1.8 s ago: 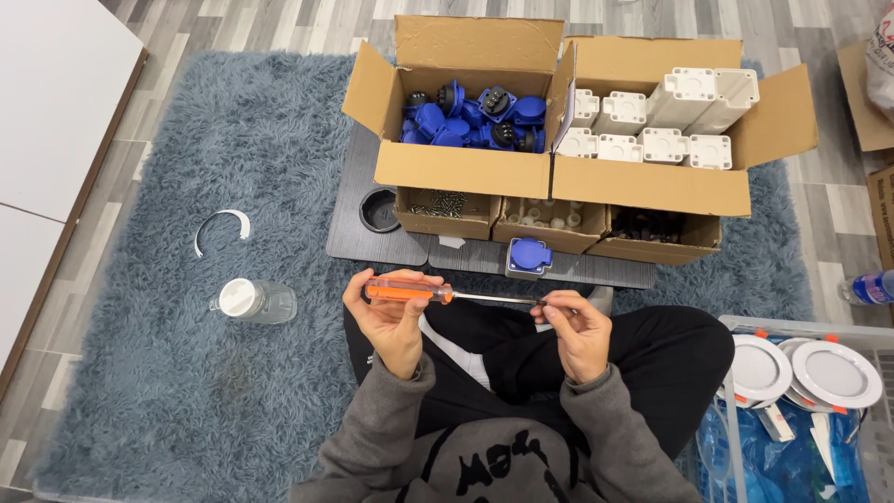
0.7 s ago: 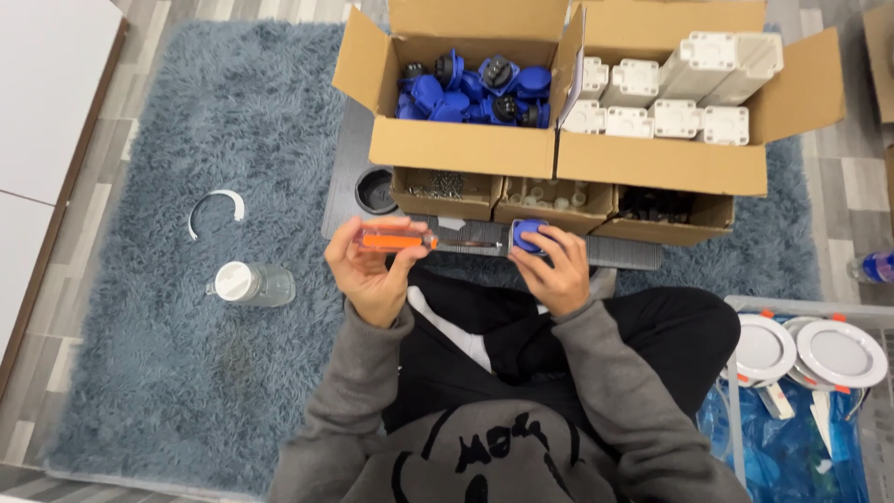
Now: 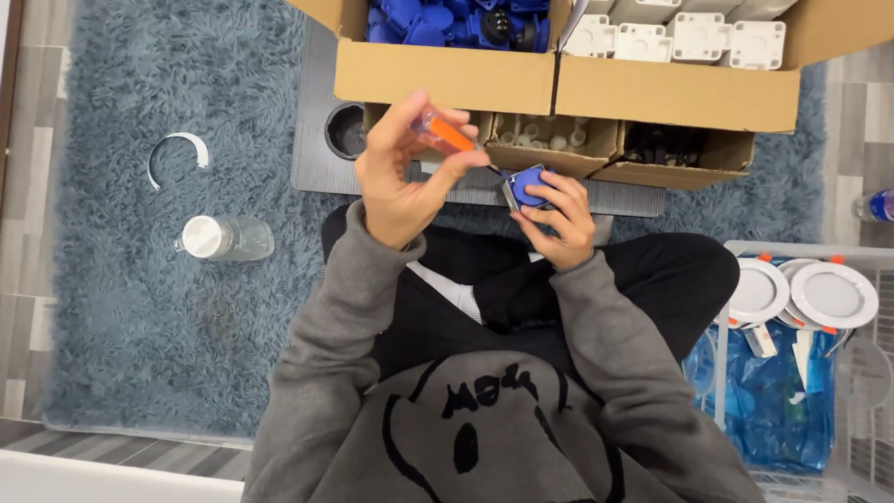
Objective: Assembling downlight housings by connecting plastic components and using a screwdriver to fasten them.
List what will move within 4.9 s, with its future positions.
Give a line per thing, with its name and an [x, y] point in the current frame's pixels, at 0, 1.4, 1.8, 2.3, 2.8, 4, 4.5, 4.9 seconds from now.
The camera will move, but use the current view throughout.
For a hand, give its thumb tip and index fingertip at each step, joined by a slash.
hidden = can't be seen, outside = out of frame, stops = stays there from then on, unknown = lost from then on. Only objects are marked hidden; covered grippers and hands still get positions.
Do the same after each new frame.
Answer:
orange-handled screwdriver: [455, 138] [499, 141] [500, 147] [498, 151] stops
left hand: [483, 160]/[423, 98] [523, 139]/[515, 88] [527, 150]/[519, 97] [512, 152]/[513, 100] [498, 145]/[511, 97] [515, 153]/[522, 108] [496, 144]/[523, 105] [499, 144]/[521, 100]

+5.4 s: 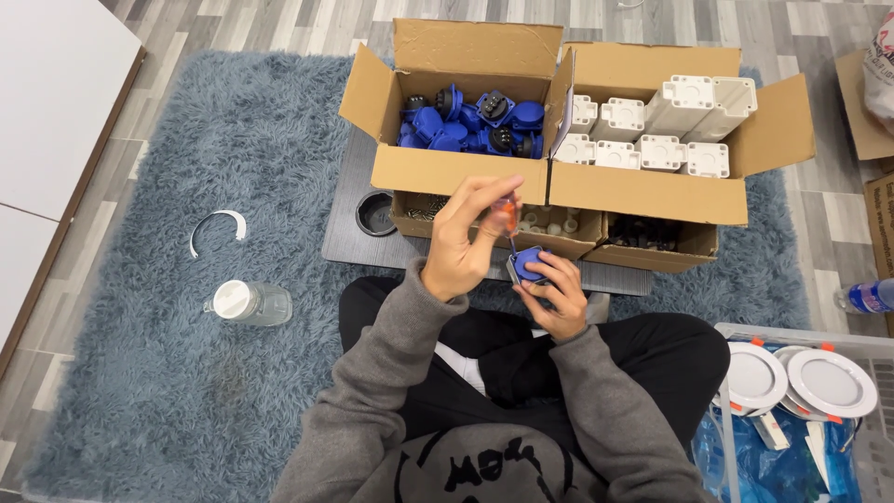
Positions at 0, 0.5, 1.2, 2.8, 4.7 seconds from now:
left hand: [510, 212]/[523, 179] [506, 208]/[524, 174] [531, 226]/[521, 179] stops

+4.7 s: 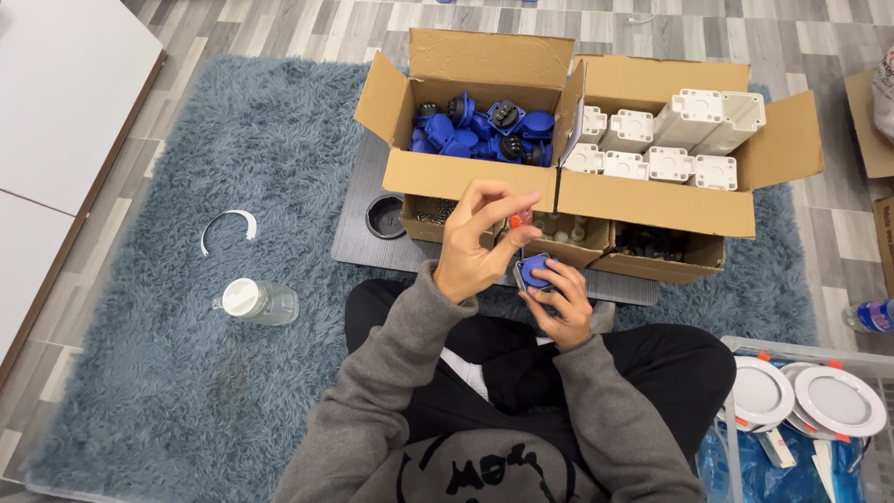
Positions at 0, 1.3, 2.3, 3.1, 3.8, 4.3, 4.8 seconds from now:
left hand: [539, 228]/[539, 190] [519, 213]/[542, 185] [531, 227]/[543, 191] [536, 225]/[543, 190] [524, 218]/[546, 191] [531, 219]/[551, 192] [530, 224]/[545, 190]

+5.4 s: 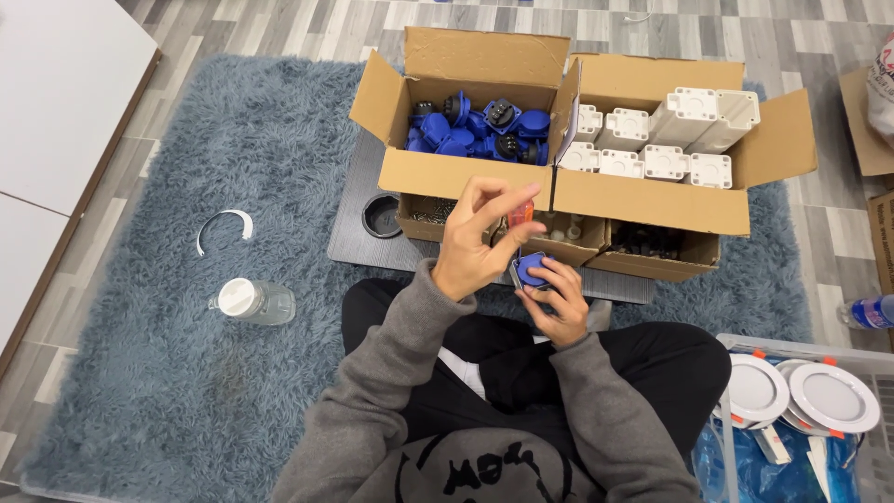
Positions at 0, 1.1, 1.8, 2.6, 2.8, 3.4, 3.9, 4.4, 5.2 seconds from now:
orange-handled screwdriver: [520, 219] [524, 253] [469, 302] [493, 299] stops
white housing with blue cap: [529, 271] [544, 286] [540, 288] [519, 346] [520, 344] [525, 345] stops
left hand: [540, 227]/[536, 183] [512, 273]/[494, 225] [511, 318]/[526, 299] [495, 336]/[509, 316] [508, 359]/[510, 315] [507, 367]/[517, 324] [510, 367]/[517, 322] stops
right hand: [518, 288]/[525, 289] [524, 306]/[538, 302] [526, 307]/[558, 281] [517, 370]/[539, 323] [525, 379]/[541, 314] [531, 376]/[541, 316] [528, 379]/[539, 322] [529, 381]/[538, 328] [531, 370]/[542, 316]

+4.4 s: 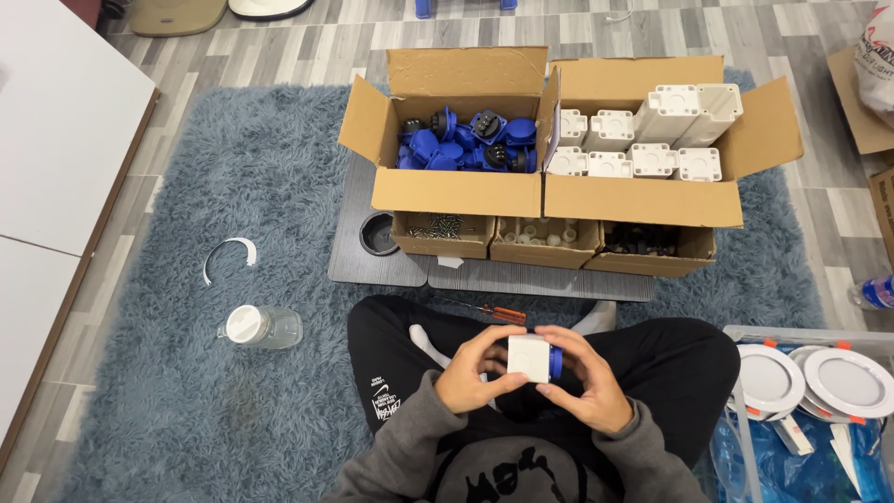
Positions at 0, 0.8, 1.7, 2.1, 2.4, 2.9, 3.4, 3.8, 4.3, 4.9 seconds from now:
white housing with blue cap: [534, 359] [537, 354] [533, 358] [534, 356] [530, 357] [528, 357] [531, 359] [532, 357] [533, 359] [666, 379]
left hand: [520, 383]/[523, 332] [523, 383]/[520, 329] [517, 382]/[519, 325] [521, 386]/[519, 327] [512, 381]/[520, 333] [515, 382]/[517, 326] [521, 388]/[524, 343] [520, 389]/[522, 332] [516, 372]/[525, 333] [579, 397]/[594, 369]
right hand: [541, 392]/[545, 338] [542, 380]/[549, 324] [544, 388]/[540, 342] [541, 379]/[542, 327] [539, 389]/[539, 340] [540, 388]/[536, 339] [541, 371]/[532, 334] [543, 378]/[537, 329] [543, 392]/[538, 348] [669, 400]/[681, 352]

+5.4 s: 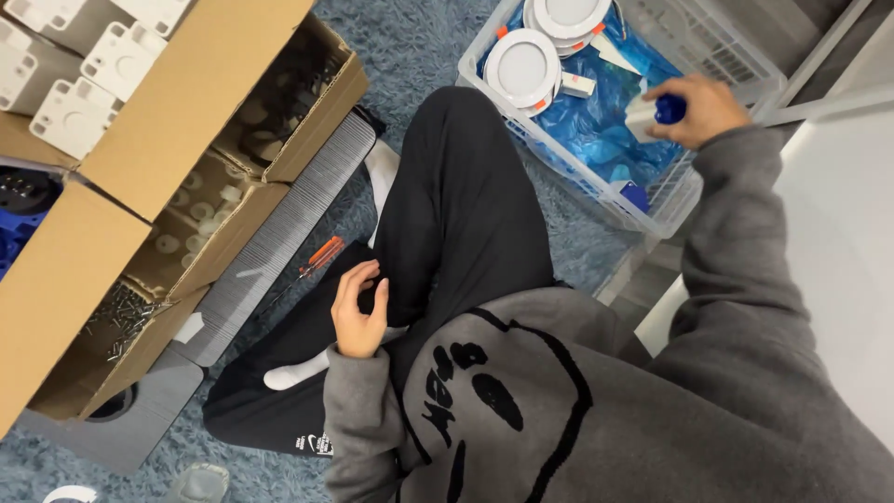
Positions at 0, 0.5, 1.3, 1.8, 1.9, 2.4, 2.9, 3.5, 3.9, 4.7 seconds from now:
white housing with blue cap: [654, 115] [617, 182] hidden hidden hidden hidden hidden hidden hidden hidden
blue socket with black core: hidden hidden outside outside outside [75, 384] [233, 326] [248, 315] [199, 327] [212, 327]
black rubber gasket: hidden hidden hidden hidden hidden [244, 145] [257, 168] [277, 253] [268, 259] [227, 320]
left hand: [384, 284]/[375, 266] [370, 296]/[360, 280] outside outside outside [113, 398]/[31, 393] [264, 335]/[229, 324] [266, 320]/[244, 303] [245, 343]/[210, 332] [225, 348]/[221, 342]
right hand: [651, 134]/[646, 97] [623, 171]/[612, 158] [322, 171]/[287, 155] [238, 182]/[269, 176] [232, 180]/[277, 172] [247, 157]/[243, 146] [283, 162]/[257, 159] [287, 235]/[265, 224] [288, 251]/[277, 231] [256, 317]/[232, 302]

